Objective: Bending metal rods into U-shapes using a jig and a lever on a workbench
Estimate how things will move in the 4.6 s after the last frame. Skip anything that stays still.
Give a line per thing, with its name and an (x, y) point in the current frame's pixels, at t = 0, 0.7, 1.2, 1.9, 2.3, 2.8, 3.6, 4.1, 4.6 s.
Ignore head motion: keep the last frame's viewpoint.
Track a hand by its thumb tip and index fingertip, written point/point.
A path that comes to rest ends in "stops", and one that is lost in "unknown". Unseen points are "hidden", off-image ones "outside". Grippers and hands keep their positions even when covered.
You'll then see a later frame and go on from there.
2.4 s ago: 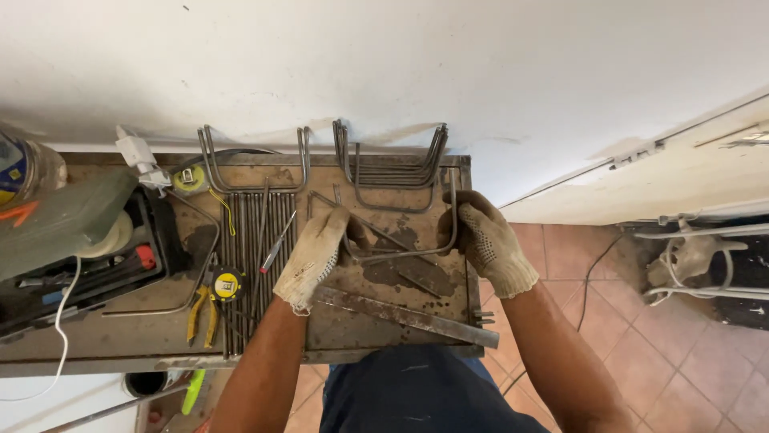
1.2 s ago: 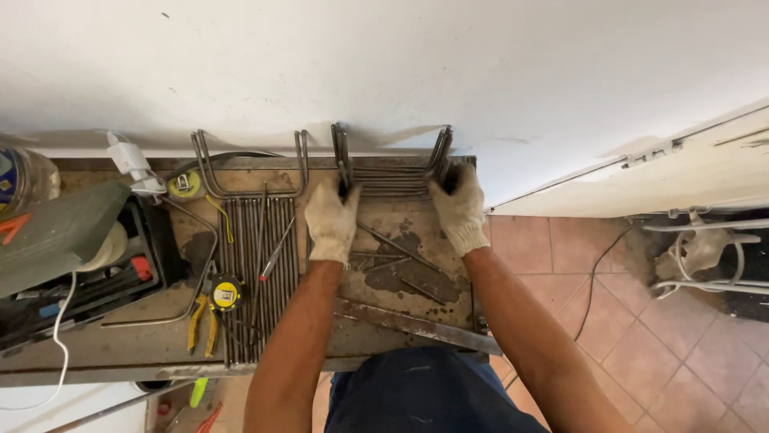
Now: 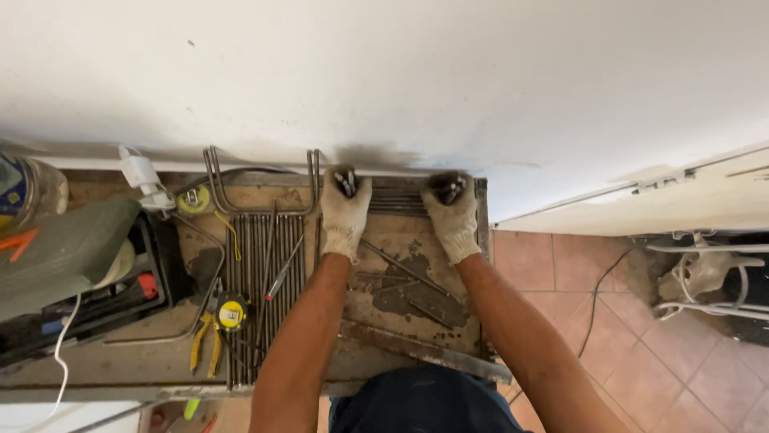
pair of U-shaped metal rods: (266, 212) (266, 212) (266, 212) (266, 212) (277, 210) (208, 188) (400, 234) (390, 216) (391, 209)
left hand: (364, 176)/(348, 168) (357, 165)/(348, 163) (301, 174)/(281, 170) (205, 160)/(193, 155) (220, 166)/(215, 157) (163, 143)/(153, 143) (361, 186)/(357, 184) (358, 193)/(341, 201) (370, 175)/(343, 170)
right hand: (427, 187)/(451, 177) (431, 174)/(445, 168) (428, 171)/(443, 169) (426, 171)/(443, 169) (427, 171)/(442, 169) (426, 171)/(442, 170) (445, 234)/(451, 212) (428, 215)/(447, 213) (420, 186)/(445, 172)

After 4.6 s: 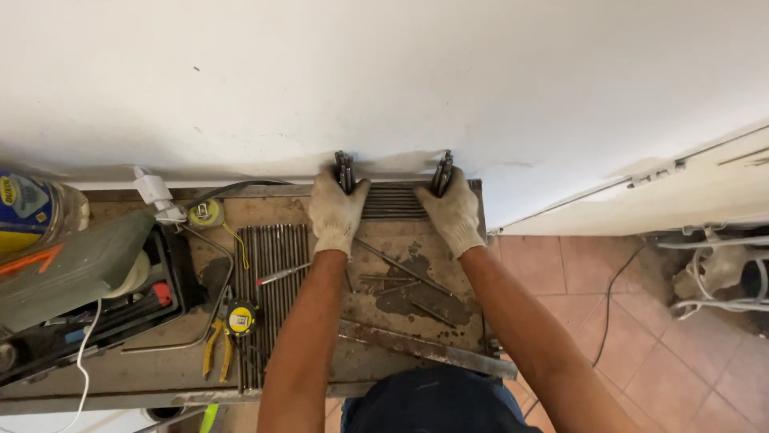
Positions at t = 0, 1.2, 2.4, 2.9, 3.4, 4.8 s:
rusty flat metal bar: (423, 349) (423, 349) (400, 347) (428, 310) (416, 330) (425, 321)
thin screwdriver with red cap: (282, 274) (282, 274) (282, 274) (282, 274) (258, 281) (205, 295)
yellow and black tape measure: (239, 319) (239, 319) (239, 319) (239, 319) (206, 339) (216, 336)
V-shaped bent metal rod: (375, 253) (375, 253) (375, 253) (375, 253) (375, 253) (351, 259)
long straight metal rod: (265, 275) (265, 275) (265, 275) (265, 275) (253, 360) (240, 335)
left hand: (369, 183)/(344, 179) (365, 182)/(350, 181) (373, 375)/(374, 368) (298, 320)/(294, 315) (253, 328)/(256, 322) (383, 262)/(387, 268)
right hand: (418, 193)/(442, 179) (428, 185)/(446, 176) (436, 373)/(440, 339) (460, 356)/(467, 324) (453, 370)/(457, 336) (468, 369)/(464, 336)

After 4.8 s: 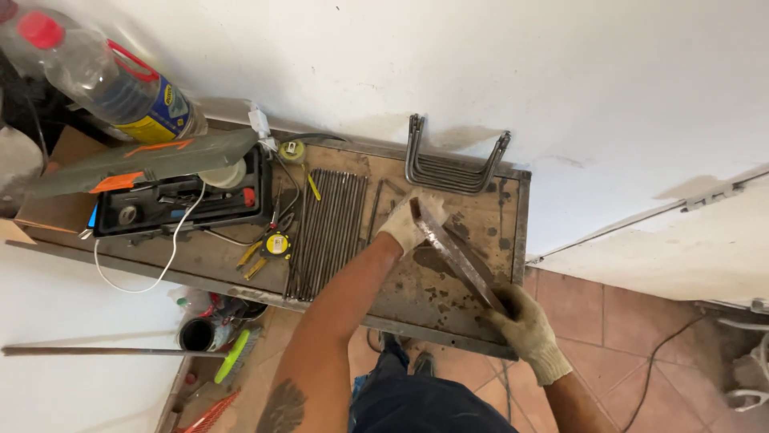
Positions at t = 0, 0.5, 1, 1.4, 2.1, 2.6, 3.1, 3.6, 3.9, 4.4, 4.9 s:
rusty flat metal bar: (458, 259) (488, 231) (488, 230) (486, 229) (482, 227) (483, 225) (487, 236) (463, 241) (411, 243) (387, 237) (370, 232)
V-shaped bent metal rod: (402, 198) (308, 213) (310, 209) (310, 209) (310, 209) (310, 209) hidden hidden hidden hidden hidden
bunch of short metal rod offcuts: (431, 237) (431, 237) (431, 237) (431, 237) (438, 240) (458, 259) (457, 267) (318, 248) (305, 162) (317, 146) hidden
left hand: (428, 214)/(430, 221) (343, 240)/(332, 217) (323, 247)/(336, 233) (388, 221)/(393, 202) (430, 232)/(433, 241) (452, 261)/(448, 271) (469, 278)/(458, 270) (339, 252)/(329, 247) (306, 171)/(311, 168) (323, 154)/(324, 147) (330, 235)/(355, 227)
right hand: (490, 312)/(490, 286) (502, 296)/(507, 278) (500, 294)/(504, 278) (496, 296)/(501, 280) (498, 285)/(500, 270) (500, 289)/(501, 276) (499, 291)/(501, 279) (481, 295)/(489, 276) (424, 293)/(435, 274) (389, 284)/(402, 272) (367, 283)/(378, 260)

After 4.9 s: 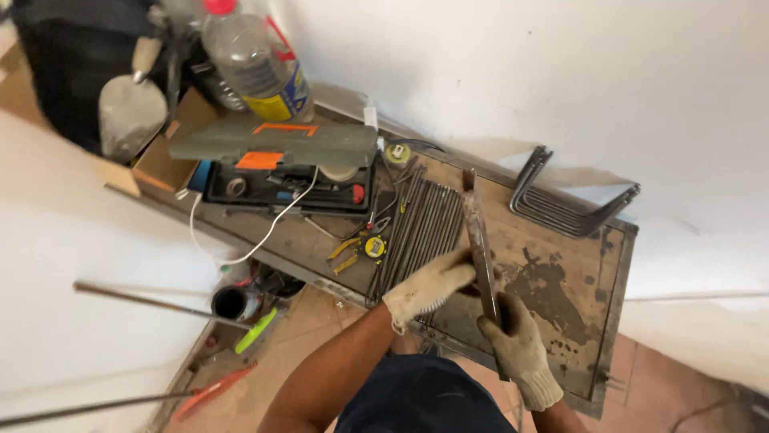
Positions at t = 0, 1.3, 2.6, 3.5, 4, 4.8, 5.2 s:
rusty flat metal bar: (483, 265) (483, 65) (455, 81) stops
left hand: (477, 270)/(490, 263) (489, 112)/(470, 92) (463, 104)/(438, 75) (502, 341)/(498, 324) (450, 308)/(455, 295) (432, 282)/(438, 272) (501, 247)/(486, 237)
right hand: (482, 320)/(488, 296) (513, 317)/(515, 306) (541, 339)/(544, 327) (558, 336)/(571, 338) (561, 336)/(577, 337) stops

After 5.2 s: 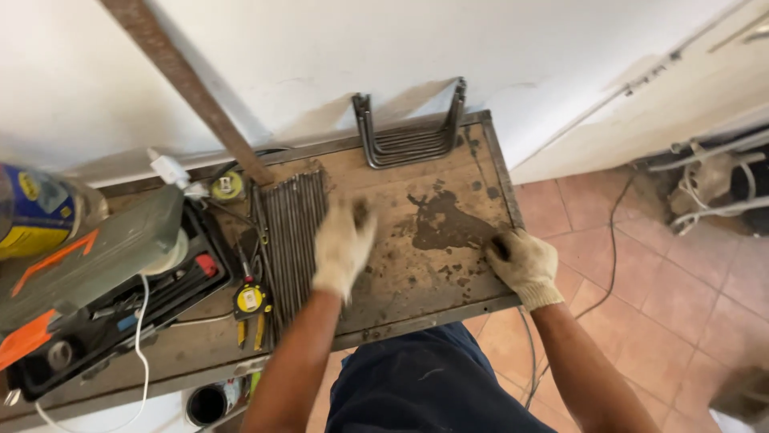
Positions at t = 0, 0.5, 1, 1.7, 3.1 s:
pair of U-shaped metal rods: hidden (416, 162) (427, 181) (410, 195) (414, 201)
left hand: (380, 220)/(365, 215) (384, 149)/(366, 166) (385, 180)/(373, 204) (379, 204)/(365, 199) (377, 186)/(371, 205)
right hand: (484, 254)/(497, 239) (485, 257)/(497, 241) (465, 192)/(470, 156) (453, 186)/(460, 177) (448, 188)/(452, 180)

